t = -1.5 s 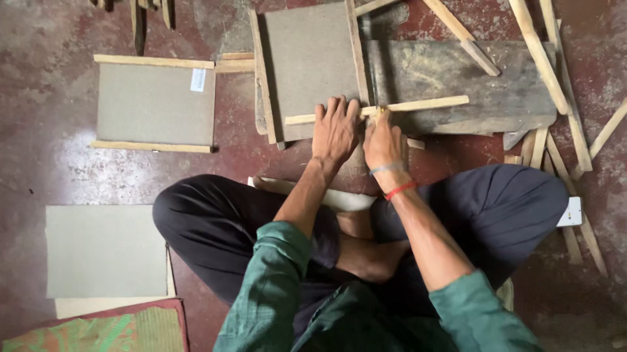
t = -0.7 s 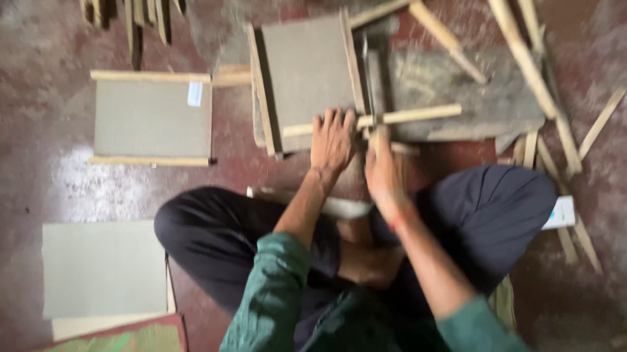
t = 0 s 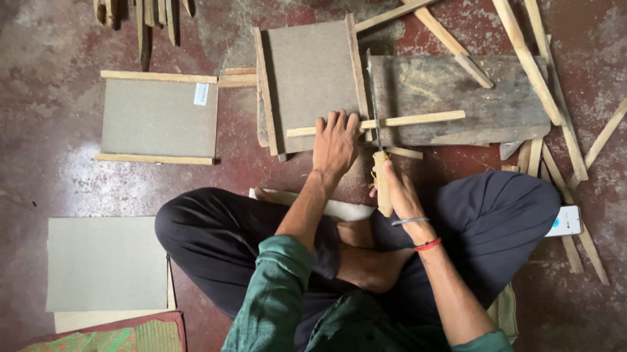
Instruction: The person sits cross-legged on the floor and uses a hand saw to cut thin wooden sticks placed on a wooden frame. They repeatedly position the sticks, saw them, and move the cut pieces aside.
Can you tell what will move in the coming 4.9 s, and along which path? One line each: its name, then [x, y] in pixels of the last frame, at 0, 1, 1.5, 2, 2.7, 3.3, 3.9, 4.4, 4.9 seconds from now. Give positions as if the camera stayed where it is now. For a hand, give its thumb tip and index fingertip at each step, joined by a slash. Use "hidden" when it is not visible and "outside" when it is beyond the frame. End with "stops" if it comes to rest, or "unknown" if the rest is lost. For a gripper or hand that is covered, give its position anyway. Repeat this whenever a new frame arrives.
hand saw with wooden handle: [379, 142] [379, 147] [380, 150] [380, 148] [380, 150] [378, 143] [369, 135] [375, 158] [373, 111]
thin pale wooden stick: [376, 123] [374, 119] [377, 122] [377, 121] [376, 121] [375, 125] [367, 111] [367, 125] [372, 116]
right hand: [390, 164]/[374, 170] [388, 169]/[371, 173] [387, 172]/[371, 175] [385, 172]/[370, 175] [386, 172]/[370, 176] [381, 145]/[367, 157] [375, 160]/[362, 171] [381, 166]/[370, 176] [377, 139]/[376, 146]

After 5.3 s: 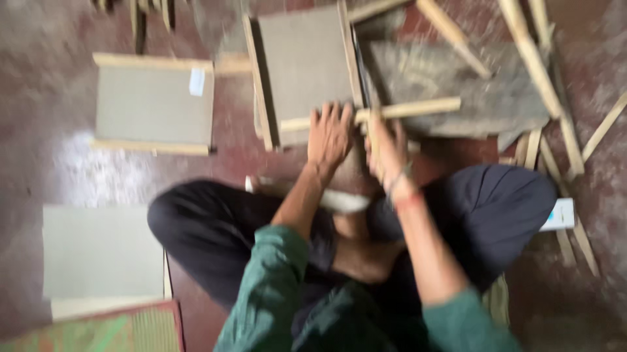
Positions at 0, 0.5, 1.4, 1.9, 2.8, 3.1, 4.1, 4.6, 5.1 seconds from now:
hand saw with wooden handle: [371, 102] [368, 147] [377, 138] [373, 146] [368, 112] [371, 122] [373, 136] [368, 101] [372, 151]
right hand: [374, 130]/[370, 135] [374, 160]/[374, 163] [376, 172]/[389, 164] [369, 169]/[383, 164] [366, 143]/[379, 135] [366, 142]/[377, 136] [369, 144]/[381, 123] [364, 142]/[372, 131] [369, 167]/[379, 158]

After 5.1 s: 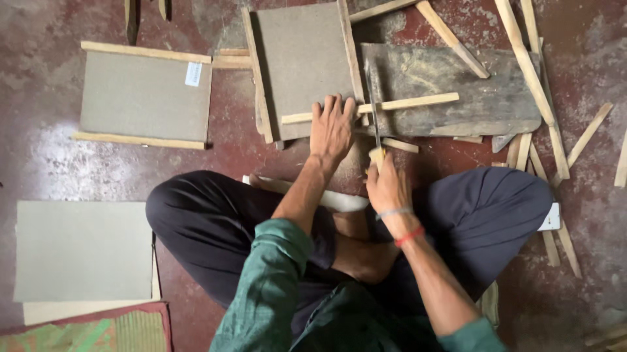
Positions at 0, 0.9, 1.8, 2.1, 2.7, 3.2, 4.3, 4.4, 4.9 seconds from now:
hand saw with wooden handle: [376, 135] [375, 94] [379, 131] [379, 128] [378, 118] [381, 120] [375, 119] [376, 108] [374, 112]
thin pale wooden stick: [370, 108] [372, 98] [372, 105] [373, 101] [371, 91] [376, 90] [373, 108] [374, 103] [371, 101]
left hand: [348, 115]/[348, 103] [360, 119]/[351, 102] [347, 112]/[348, 102] [349, 106]/[344, 95] [355, 98]/[346, 89] [359, 98]/[348, 93] [353, 112]/[349, 95] stops
right hand: [373, 152]/[383, 143] [369, 135]/[374, 125] [373, 154]/[377, 149] [375, 157]/[383, 153] [376, 146]/[387, 142] [377, 148]/[385, 143] [369, 133]/[375, 123] [370, 137]/[377, 130] [370, 139]/[374, 131]

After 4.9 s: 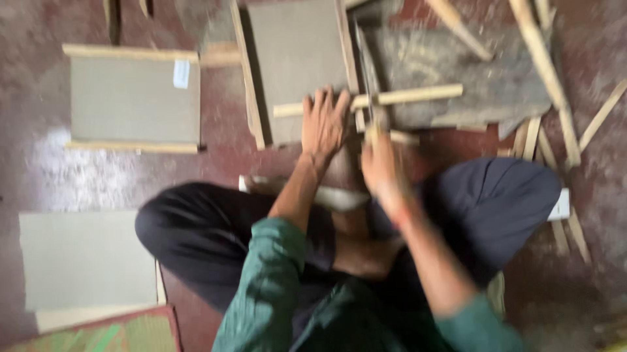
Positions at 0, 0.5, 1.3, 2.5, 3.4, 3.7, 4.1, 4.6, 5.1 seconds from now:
hand saw with wooden handle: [371, 112] [370, 115] [380, 136] [374, 133] [375, 139] [373, 130] [374, 139] [373, 94] [375, 144]
thin pale wooden stick: [367, 101] [370, 92] [370, 104] [372, 118] [370, 115] [366, 111] [368, 117] [372, 105] [369, 121]
left hand: [352, 112]/[346, 92] [345, 115]/[344, 101] [348, 116]/[347, 96] [348, 119]/[349, 100] [350, 118]/[346, 103] [350, 118]/[345, 98] [350, 120]/[347, 105] [347, 124]/[346, 112] [346, 119]/[347, 104]
right hand: [367, 140]/[371, 132] [367, 155]/[375, 155] [375, 147]/[381, 142] [378, 133]/[373, 148] [380, 135]/[374, 147] [380, 135]/[376, 149] [378, 145]/[376, 144] [380, 126]/[378, 133] [377, 152]/[379, 151]

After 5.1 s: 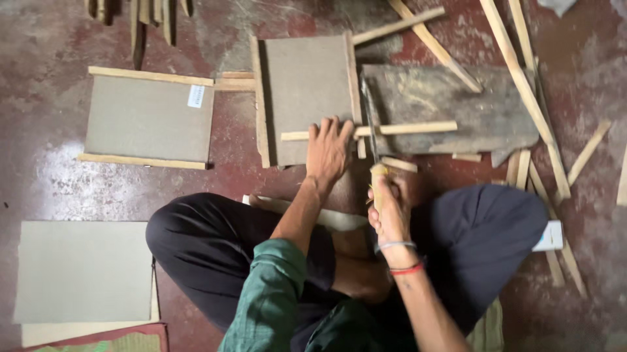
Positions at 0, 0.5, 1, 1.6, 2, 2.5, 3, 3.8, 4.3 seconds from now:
hand saw with wooden handle: [375, 154] [376, 111] [376, 151] [373, 101] [371, 130] [374, 113] [371, 128] [375, 145] [373, 126]
thin pale wooden stick: [369, 131] [374, 121] [367, 121] [372, 110] [367, 126] [372, 119] [367, 113] [371, 124] [368, 106]
left hand: [348, 129]/[349, 114] [351, 138]/[349, 126] [346, 127]/[345, 114] [349, 130]/[346, 120] [347, 133]/[347, 110] [347, 136]/[348, 117] [352, 120]/[346, 104] [346, 130]/[348, 109] [342, 131]/[343, 113]
right hand: [378, 161]/[380, 160] [381, 135]/[380, 144] [383, 170]/[384, 173] [379, 141]/[381, 142] [378, 151]/[381, 150] [378, 132]/[376, 138] [377, 147]/[378, 148] [383, 157]/[385, 153] [383, 162]/[385, 166]

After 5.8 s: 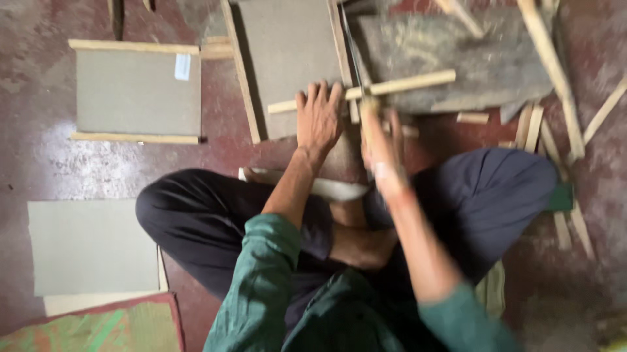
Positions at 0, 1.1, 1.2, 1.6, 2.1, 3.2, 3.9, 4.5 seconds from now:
hand saw with wooden handle: [362, 87] [372, 131] [372, 113] [370, 121] [363, 88] [373, 127] [373, 115] [374, 122]
thin pale wooden stick: [362, 92] [367, 109] [369, 100] [369, 89] [361, 93] [365, 102] [368, 88] [363, 80]
left hand: [341, 109]/[338, 95] [334, 112]/[340, 98] [337, 115]/[341, 97] [334, 107]/[338, 93] [336, 108]/[339, 87] [335, 117]/[338, 94] [355, 93]/[341, 91] [352, 87]/[340, 86]
right hand: [372, 115]/[374, 122] [375, 136]/[378, 143] [379, 128]/[379, 136] [377, 149]/[380, 153] [369, 113]/[371, 123] [371, 159]/[385, 145] [369, 142]/[383, 134] [367, 144]/[377, 143]

